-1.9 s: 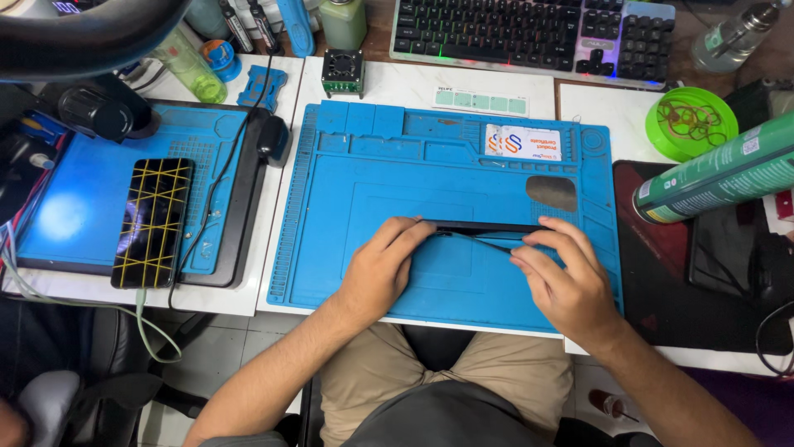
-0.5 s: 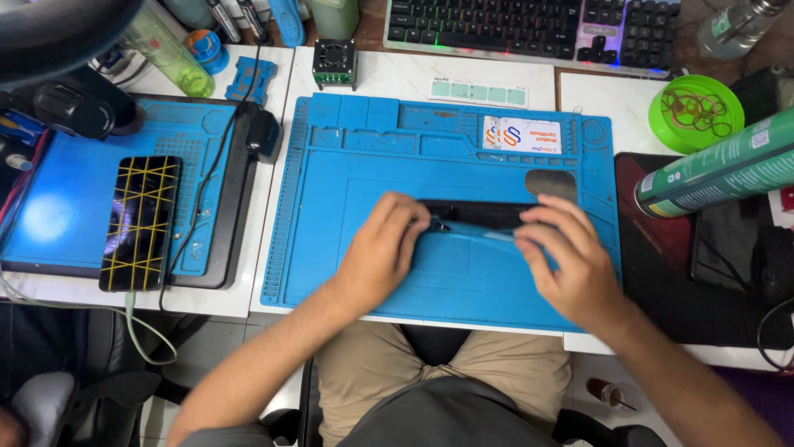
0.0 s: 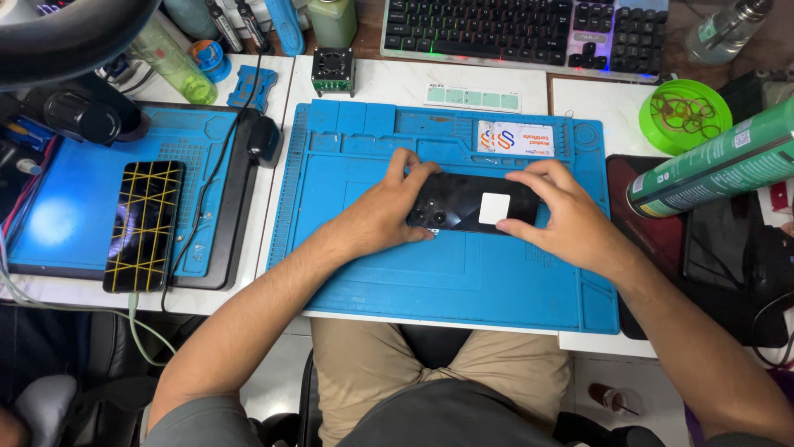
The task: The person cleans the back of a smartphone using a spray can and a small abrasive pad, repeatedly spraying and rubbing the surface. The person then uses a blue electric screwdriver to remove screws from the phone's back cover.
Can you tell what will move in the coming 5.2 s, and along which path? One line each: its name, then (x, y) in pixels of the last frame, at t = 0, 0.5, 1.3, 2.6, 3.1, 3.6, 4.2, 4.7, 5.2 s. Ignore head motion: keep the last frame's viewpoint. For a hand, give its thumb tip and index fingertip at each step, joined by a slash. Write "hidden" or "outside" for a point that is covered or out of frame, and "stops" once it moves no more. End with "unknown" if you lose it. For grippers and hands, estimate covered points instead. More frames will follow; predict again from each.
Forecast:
green spray can: (717, 166) (717, 166) (566, 208) (555, 207) (572, 212) (573, 213) (594, 202) (720, 170) (717, 193)
left hand: (428, 239)/(437, 168) (431, 235)/(440, 179) (429, 232)/(439, 181) (429, 232)/(440, 184) (427, 230)/(440, 184) (427, 230)/(440, 184) (428, 231)/(439, 187) (429, 233)/(439, 183) (430, 235)/(438, 173)

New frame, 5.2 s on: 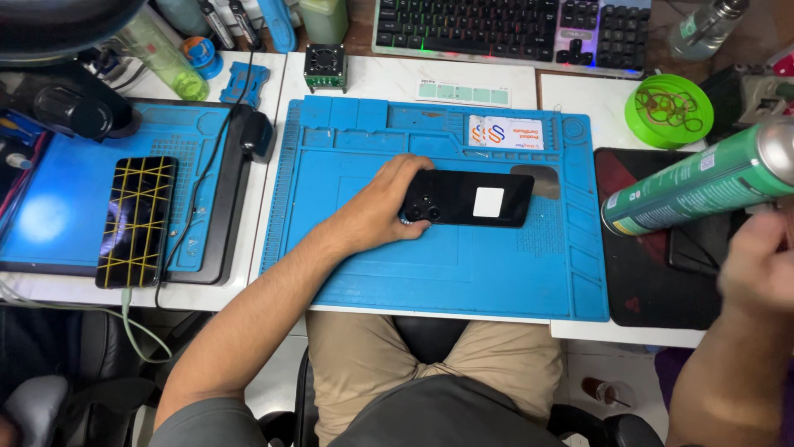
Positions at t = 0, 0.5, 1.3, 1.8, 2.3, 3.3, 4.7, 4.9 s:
black phone back cover: (468, 197) (463, 197) (462, 174) (385, 149) (400, 163) (444, 201) (336, 204) (303, 205)
smartphone body with battery: hidden hidden (438, 208) (464, 201) (466, 135) (450, 128) stops
left hand: (424, 229)/(430, 167) (421, 233)/(429, 168) (429, 179)/(419, 125) (366, 137)/(359, 98) (380, 147)/(375, 112) (424, 182)/(424, 158) (329, 196)/(319, 154) (300, 208)/(281, 157)
right hand: (698, 188)/(734, 156) (482, 235)/(475, 172) (500, 173)/(464, 176) (485, 242)/(486, 168) (483, 176)/(492, 106) (746, 180)/(755, 149) (478, 71)/(492, 35) (406, 27)/outside

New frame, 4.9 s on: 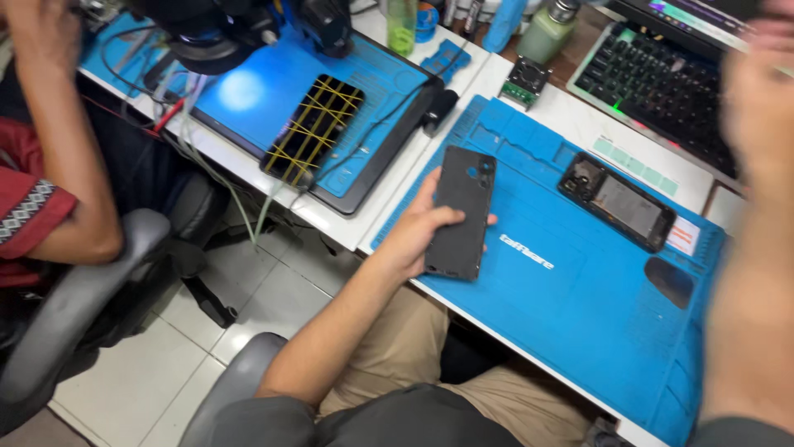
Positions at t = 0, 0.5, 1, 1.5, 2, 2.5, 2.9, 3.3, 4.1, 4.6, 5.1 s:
black phone back cover: (460, 212) (460, 217) (506, 236) (589, 261) (618, 273) (610, 271) (603, 266) (608, 267) (601, 264) (615, 274) (628, 289)
blue electric screwdriver: (505, 22) (484, 13) (650, 169) (669, 420) outside outside outside outside outside outside outside
left hand: (461, 215)/(460, 160) (459, 226)/(459, 167) (510, 250)/(518, 191) (562, 232)/(626, 243) (582, 250)/(649, 252) (571, 249)/(641, 251) (561, 245)/(637, 256) (565, 247)/(643, 262) (558, 247)/(636, 255) (572, 256)/(650, 267) (588, 263)/(662, 286)
right hand: (657, 103)/(694, 73) outside (651, 142)/(651, 120) (699, 417)/(667, 362) outside/(611, 413) outside/(609, 408) outside/(610, 409) outside/(613, 407) outside/(614, 409) outside/(620, 404) outside/(628, 397)

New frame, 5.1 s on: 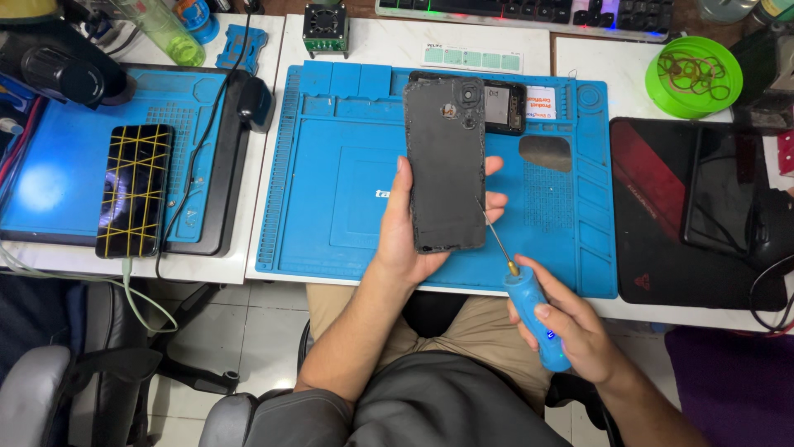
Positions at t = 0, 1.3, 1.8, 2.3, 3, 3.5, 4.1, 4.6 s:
black phone back cover: (445, 164) (456, 176) (440, 166) (443, 170) (435, 167) (451, 183) (454, 224) (449, 204)
blue electric screwdriver: (535, 312) (541, 313) (536, 328) (539, 326) (539, 330) (547, 309) (564, 303) (554, 319)
left hand: (395, 157)/(476, 145) (409, 163)/(480, 159) (392, 157)/(463, 146) (395, 159)/(464, 148) (385, 154)/(461, 148) (403, 161)/(480, 161) (450, 209)/(433, 179) (475, 262)/(487, 251)
right hand: (540, 308)/(516, 260) (544, 308)/(519, 261) (541, 324)/(514, 277) (542, 324)/(516, 277) (543, 326)/(514, 280) (551, 307)/(524, 259) (562, 293)/(539, 248) (546, 313)/(520, 270)

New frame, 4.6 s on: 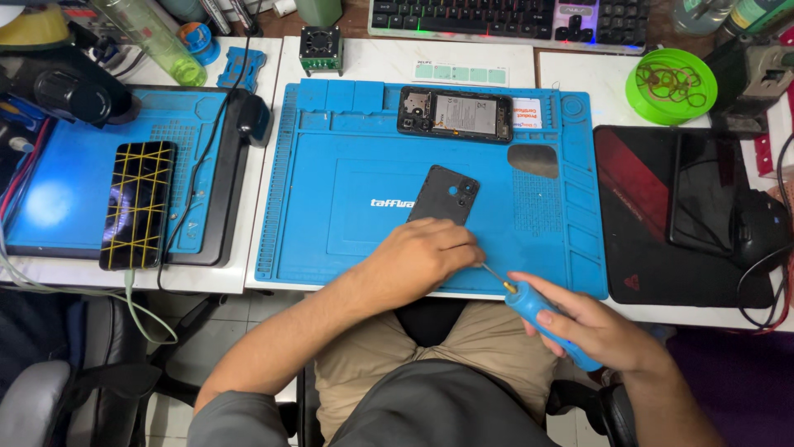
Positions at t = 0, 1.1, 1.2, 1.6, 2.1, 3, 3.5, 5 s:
blue electric screwdriver: (550, 323) (555, 282) (555, 282) (551, 281) (548, 276) (568, 271) (569, 269) (580, 247)
left hand: (469, 268)/(480, 257) (437, 259)/(432, 249) (435, 257)/(431, 247) (430, 256)/(433, 245) (429, 246)/(437, 238) (368, 160)/(356, 166) (309, 143)/(314, 133) (460, 225)/(435, 159)
right hand: (541, 318)/(515, 276) (548, 290)/(513, 260) (545, 290)/(511, 259) (539, 289)/(505, 255) (534, 283)/(503, 250) (553, 264)/(522, 243) (558, 262)/(526, 239) (581, 231)/(549, 213)

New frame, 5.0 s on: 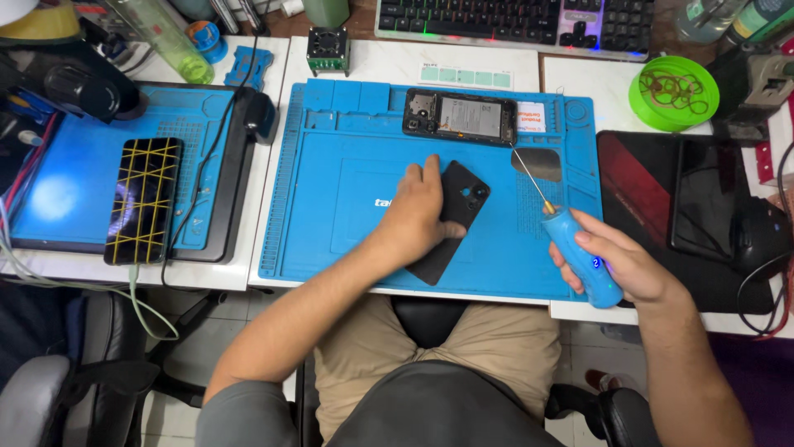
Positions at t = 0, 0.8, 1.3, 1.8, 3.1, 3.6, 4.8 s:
black phone back cover: (449, 221) (450, 147) (462, 153) (463, 156) (455, 168) (445, 166) (447, 164)
blue electric screwdriver: (579, 253) (545, 313) (546, 304) (548, 294) (545, 295) (540, 295) (544, 301)
left hand: (462, 231)/(437, 165) (410, 112)/(493, 125) (421, 119)/(498, 123) (425, 122)/(498, 122) (437, 149)/(486, 111) (443, 144)/(476, 144) (455, 168)/(475, 140)
right hand: (580, 237)/(549, 220) (554, 306)/(520, 262) (557, 296)/(523, 253) (559, 288)/(529, 242) (558, 295)/(531, 245) (554, 300)/(516, 264) (562, 302)/(517, 270)

